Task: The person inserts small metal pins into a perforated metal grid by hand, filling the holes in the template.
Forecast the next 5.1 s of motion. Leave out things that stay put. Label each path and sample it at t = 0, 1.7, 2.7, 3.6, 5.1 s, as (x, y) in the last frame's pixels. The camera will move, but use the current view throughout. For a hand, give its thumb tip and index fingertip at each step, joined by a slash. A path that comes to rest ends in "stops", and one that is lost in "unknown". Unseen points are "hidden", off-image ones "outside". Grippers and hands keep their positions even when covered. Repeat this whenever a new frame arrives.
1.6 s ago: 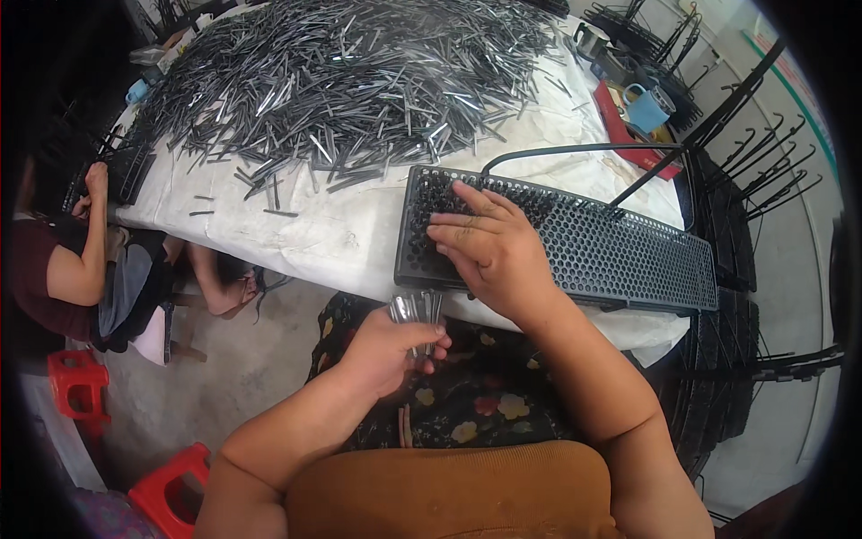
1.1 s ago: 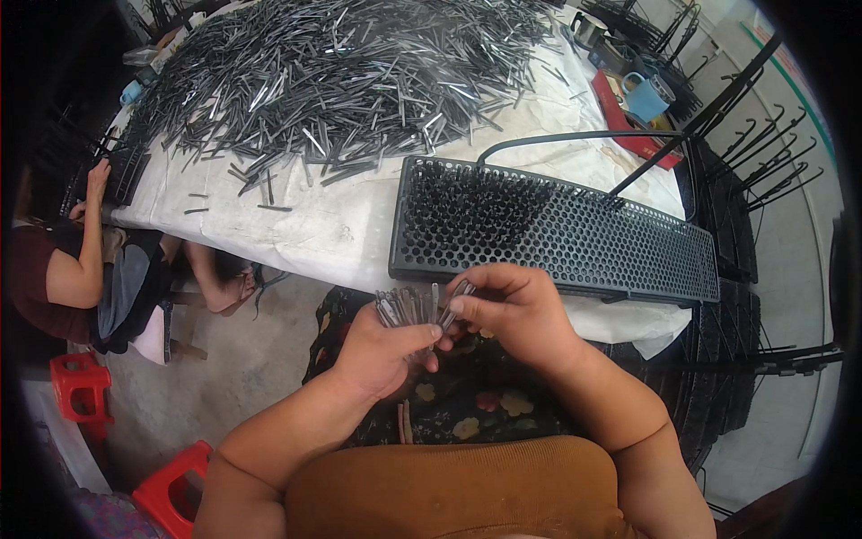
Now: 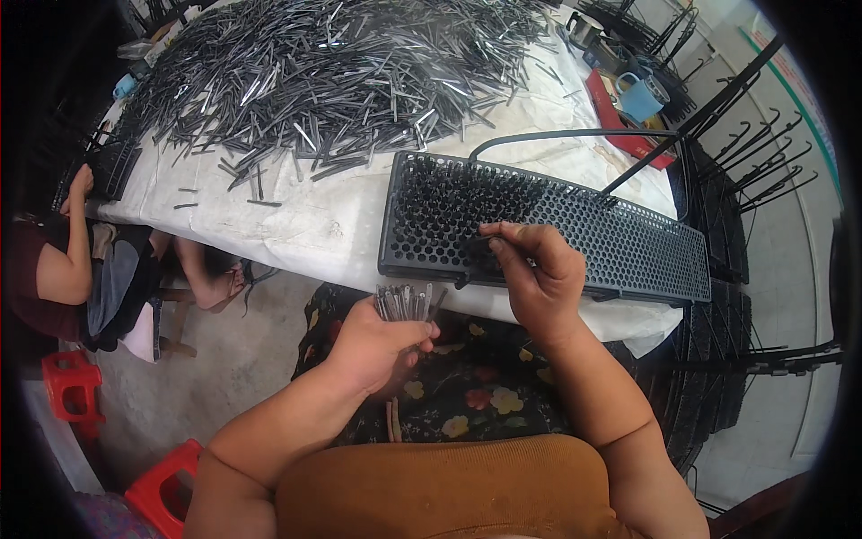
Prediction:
right hand: (499, 243)/(507, 237) (477, 240)/(468, 226) (488, 244)/(480, 230) (491, 248)/(477, 230) (475, 247)/(476, 239)

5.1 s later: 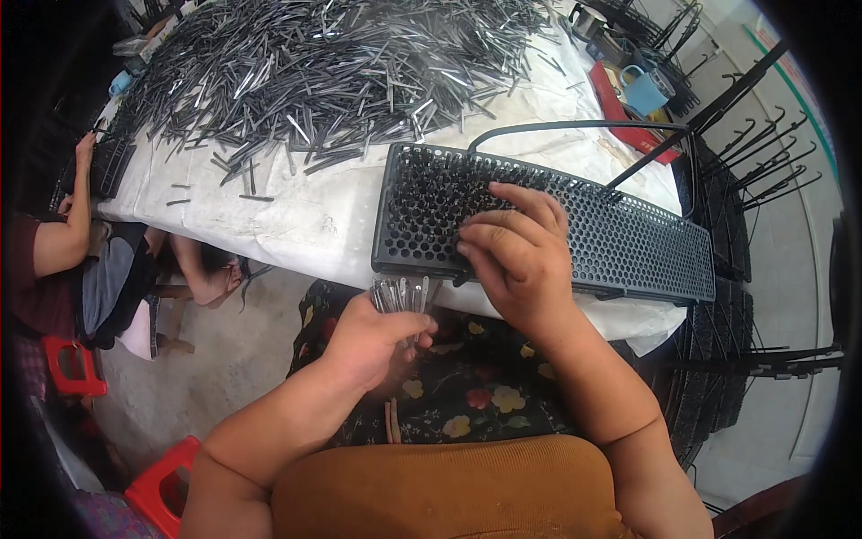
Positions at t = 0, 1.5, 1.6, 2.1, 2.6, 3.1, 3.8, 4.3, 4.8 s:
bundle of metal pins: (400, 299) (412, 319) (393, 315) (368, 310) (354, 310) (364, 309) (373, 309) stops
few thin metal pins: hidden (450, 314) (442, 297) (425, 285) (408, 272) (422, 231) hidden hidden hidden
left hand: (427, 318)/(426, 308) (446, 342)/(448, 327) (427, 338)/(431, 322) (394, 328)/(397, 312) (389, 322)/(390, 314) (396, 324)/(393, 318) (402, 324)/(401, 318) stops
right hand: (474, 244)/(475, 235) (446, 329)/(451, 322) (440, 306)/(448, 301) (398, 235)/(389, 218) (418, 262)/(423, 243) (443, 234)/(451, 222) (419, 244)/(407, 232) stops

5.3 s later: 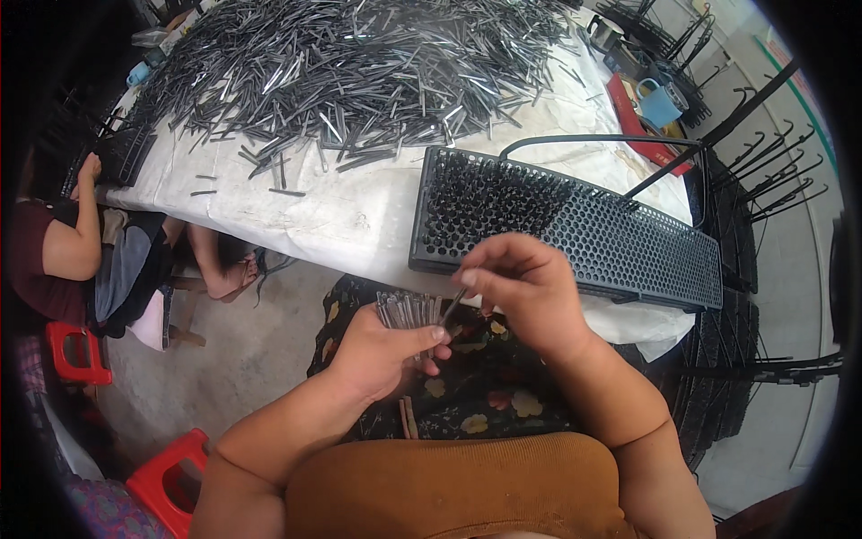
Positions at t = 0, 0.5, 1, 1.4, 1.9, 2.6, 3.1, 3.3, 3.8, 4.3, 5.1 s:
bundle of metal pins: (408, 314) (415, 311) (410, 315) (415, 312) (412, 311) (415, 301) (419, 305) (421, 303) (416, 286) (443, 304) (436, 307)
left hand: (441, 328)/(443, 317) (447, 328)/(442, 321) (443, 334)/(444, 317) (443, 330)/(443, 314) (441, 332)/(440, 314) (441, 321)/(439, 305) (442, 325)/(443, 310) (444, 323)/(445, 309) (449, 308)/(448, 290) (470, 324)/(469, 309) (466, 326)/(468, 306)
right hand: (468, 277)/(469, 268) (465, 246)/(467, 232) (467, 286)/(472, 267) (489, 246)/(494, 230) (487, 250)/(484, 236) (486, 239)/(481, 223) (483, 251)/(480, 241) (487, 252)/(487, 243) (494, 261)/(494, 238) (508, 235)/(524, 222) (490, 295)/(495, 281)

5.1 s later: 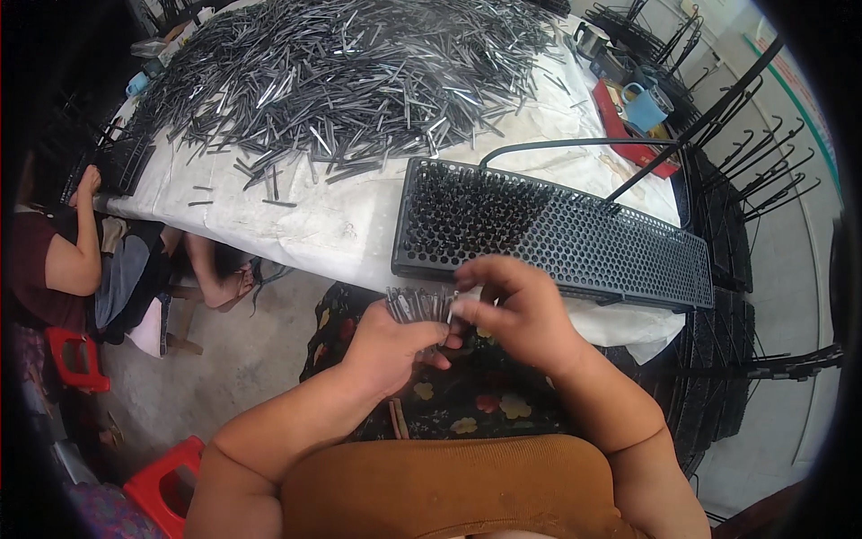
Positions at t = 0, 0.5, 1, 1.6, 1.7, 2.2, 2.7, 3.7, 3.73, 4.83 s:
bundle of metal pins: (419, 309) (421, 298) (419, 293) (426, 298) (425, 298) (425, 298) (424, 303) (427, 309) (426, 310) (434, 317)
left hand: (447, 326)/(450, 307) (447, 315)/(449, 307) (447, 313)/(451, 295) (455, 314)/(460, 299) (455, 314)/(460, 299) (450, 315)/(456, 301) (451, 318)/(451, 304) (451, 325)/(449, 322) (451, 324)/(449, 322) (461, 339)/(458, 327)
right hand: (469, 296)/(474, 283) (488, 246)/(497, 236) (462, 291)/(467, 271) (467, 287)/(464, 274) (470, 282)/(470, 265) (461, 294)/(459, 272) (457, 305)/(457, 283) (494, 253)/(494, 241) (493, 253)/(491, 241) (521, 259)/(530, 249)

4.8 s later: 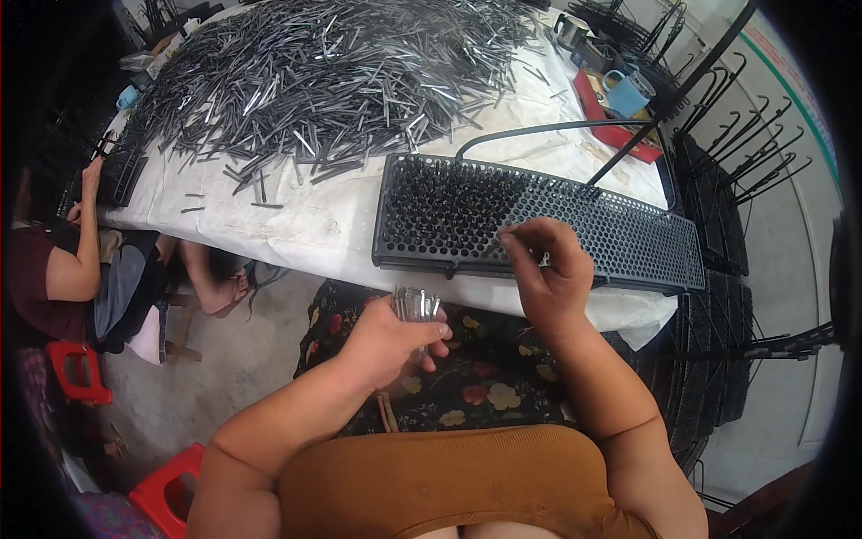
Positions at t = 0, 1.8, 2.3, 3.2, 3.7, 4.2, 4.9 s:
bundle of metal pins: (418, 309) (261, 298) (439, 275) (433, 288) (424, 294) (433, 299) (432, 300)
few thin metal pins: hidden hidden (482, 268) (476, 278) (535, 202) (532, 181) (524, 187)
left hand: (445, 329)/(442, 318) (273, 292)/(276, 289) (476, 295)/(477, 285) (467, 305)/(468, 291) (457, 314)/(452, 306) (462, 320)/(456, 311) (463, 320)/(455, 311)
right hand: (499, 247)/(508, 236) (452, 307)/(451, 288) (476, 276)/(472, 266) (480, 288)/(473, 257) (546, 191)/(551, 186) (545, 176)/(551, 172) (530, 177)/(532, 165)

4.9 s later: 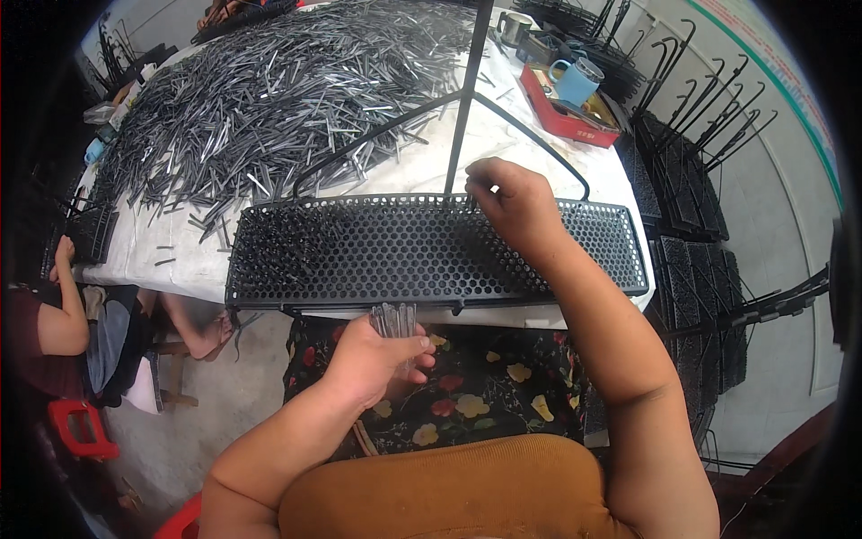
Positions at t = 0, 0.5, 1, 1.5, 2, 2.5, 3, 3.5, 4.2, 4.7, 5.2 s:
bundle of metal pins: (395, 323) (395, 324) (396, 325) (399, 325) (400, 321) (391, 314) (345, 311) (348, 312) (350, 314) (337, 310) (342, 310)
thin metal pin: hidden hidden hidden hidden hidden hidden (377, 296) (374, 203) (362, 205) hidden hidden
left hand: (427, 339)/(419, 331) (427, 340)/(420, 332) (428, 340)/(421, 331) (431, 343)/(426, 334) (422, 333)/(426, 323) (413, 326)/(416, 316) (376, 317)/(379, 302) (374, 318)/(376, 314) (376, 320)/(378, 316) (370, 317)/(374, 305) (373, 316)/(378, 306)

